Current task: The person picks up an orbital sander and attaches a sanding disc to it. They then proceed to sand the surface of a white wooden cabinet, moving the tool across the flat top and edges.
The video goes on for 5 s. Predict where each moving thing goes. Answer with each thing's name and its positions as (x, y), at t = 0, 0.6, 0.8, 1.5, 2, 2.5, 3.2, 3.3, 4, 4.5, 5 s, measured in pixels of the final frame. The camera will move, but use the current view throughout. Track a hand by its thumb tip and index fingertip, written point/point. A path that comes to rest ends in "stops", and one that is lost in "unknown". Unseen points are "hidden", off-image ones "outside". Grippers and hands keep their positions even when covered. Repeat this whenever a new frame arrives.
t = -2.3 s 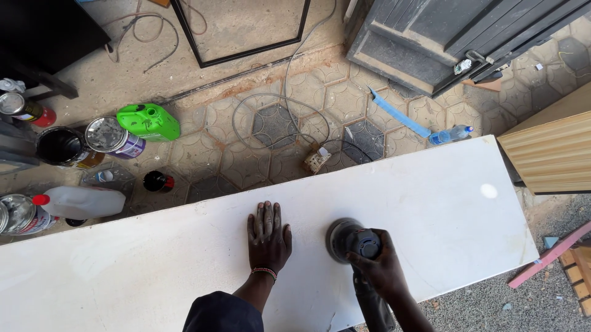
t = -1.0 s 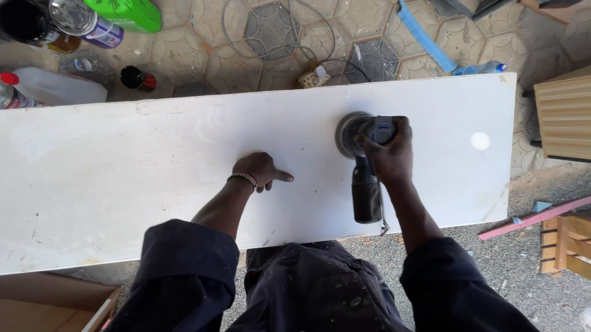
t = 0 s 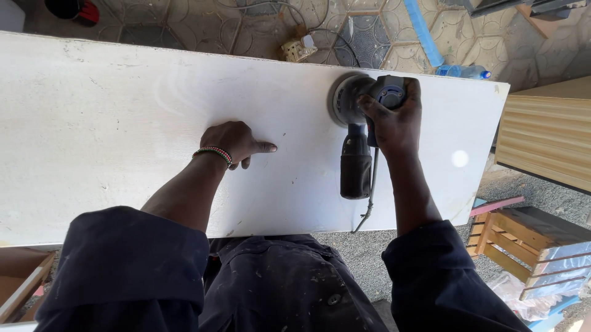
dark orbital sander: (368, 105) (317, 103) (303, 107) (385, 105) (341, 93) (367, 96) (374, 105) (378, 103) (309, 137) (379, 107) (374, 95)
left hand: (275, 146)/(246, 167) (274, 151)/(246, 169) (273, 153)/(244, 170) (274, 151)/(243, 166) (280, 151)/(247, 165) (283, 149)/(251, 162) (281, 147)/(252, 164) (281, 147)/(252, 165) (268, 123)/(248, 167) stops
right hand: (365, 98)/(387, 88) (304, 107)/(330, 86) (286, 112)/(316, 90) (391, 91)/(412, 84) (334, 82)/(358, 70) (369, 81)/(391, 73) (373, 91)/(397, 86) (377, 90)/(401, 85) (292, 146)/(323, 125) (382, 98)/(401, 88) (374, 83)/(395, 74)

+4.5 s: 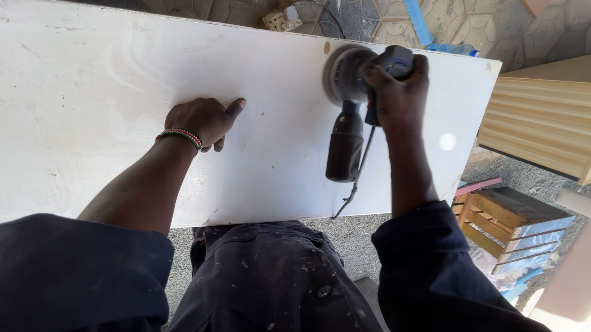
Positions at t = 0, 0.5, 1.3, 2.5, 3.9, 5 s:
dark orbital sander: (364, 81) (358, 68) (357, 80) (293, 129) (244, 111) (247, 122)
left hand: (242, 98)/(218, 150) (246, 97)/(221, 147) (247, 97)/(223, 147) (244, 99)/(217, 143) (258, 77)/(250, 89) (248, 95)/(257, 97)
right hand: (366, 70)/(388, 59) (359, 53)/(381, 43) (358, 68)/(382, 60) (270, 144)/(306, 121) (198, 114)/(239, 88) (208, 125)/(244, 97)

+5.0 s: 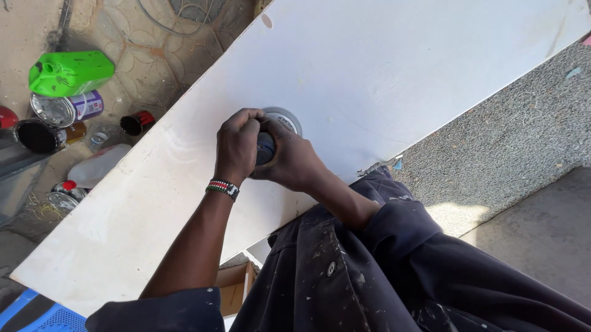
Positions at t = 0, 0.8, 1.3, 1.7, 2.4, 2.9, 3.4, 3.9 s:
dark orbital sander: (268, 142) (303, 108) (305, 99) (263, 132) (257, 147) (300, 112) (347, 53) (341, 27)
left hand: (254, 124)/(267, 114) (293, 85)/(302, 80) (294, 75)/(305, 76) (250, 111)/(261, 100) (242, 130)/(253, 115) (288, 89)/(298, 80) (338, 21)/(328, 38) (320, 6)/(304, 17)
right hand: (237, 171)/(252, 128) (269, 133)/(290, 95) (279, 127)/(291, 88) (228, 161)/(245, 117) (227, 177)/(242, 132) (269, 137)/(287, 94) (317, 76)/(337, 27) (306, 62)/(324, 12)

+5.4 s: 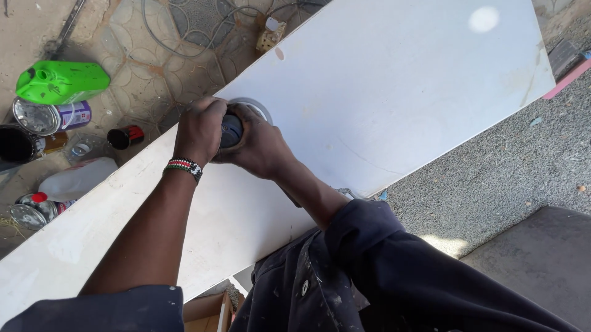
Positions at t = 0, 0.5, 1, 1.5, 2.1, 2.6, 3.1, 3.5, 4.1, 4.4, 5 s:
dark orbital sander: (235, 127) (291, 90) (289, 94) (266, 137) (285, 123) (254, 158) (258, 139) (332, 56) (252, 110) (284, 88) (217, 108)
left hand: (222, 106)/(232, 107) (276, 66)/(278, 78) (276, 69)/(277, 85) (236, 122)/(227, 111) (179, 185)/(144, 202) (199, 194)/(189, 190) (242, 156)/(249, 180) (263, 150)/(251, 184) (270, 165)/(252, 182) (270, 163)/(258, 178) (270, 160)/(260, 178)
right hand: (203, 156)/(221, 114) (263, 105)/(285, 69) (257, 111)/(279, 74) (249, 158)/(261, 118) (286, 132)/(290, 93) (249, 176)/(258, 137) (249, 158)/(266, 121) (336, 47)/(352, 29) (250, 124)/(255, 91) (284, 93)/(295, 65) (220, 114)/(217, 86)

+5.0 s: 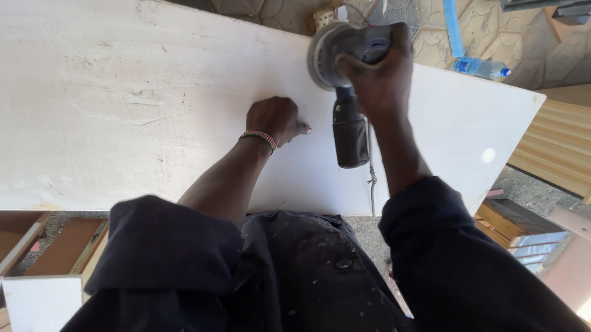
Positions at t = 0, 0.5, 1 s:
dark orbital sander: (349, 59) (392, 63) (402, 60)
left hand: (307, 131)/(287, 138) (300, 145)/(277, 151) (301, 145)/(282, 150)
right hand: (345, 66)/(373, 45) (391, 58)/(420, 46) (407, 38)/(431, 24)

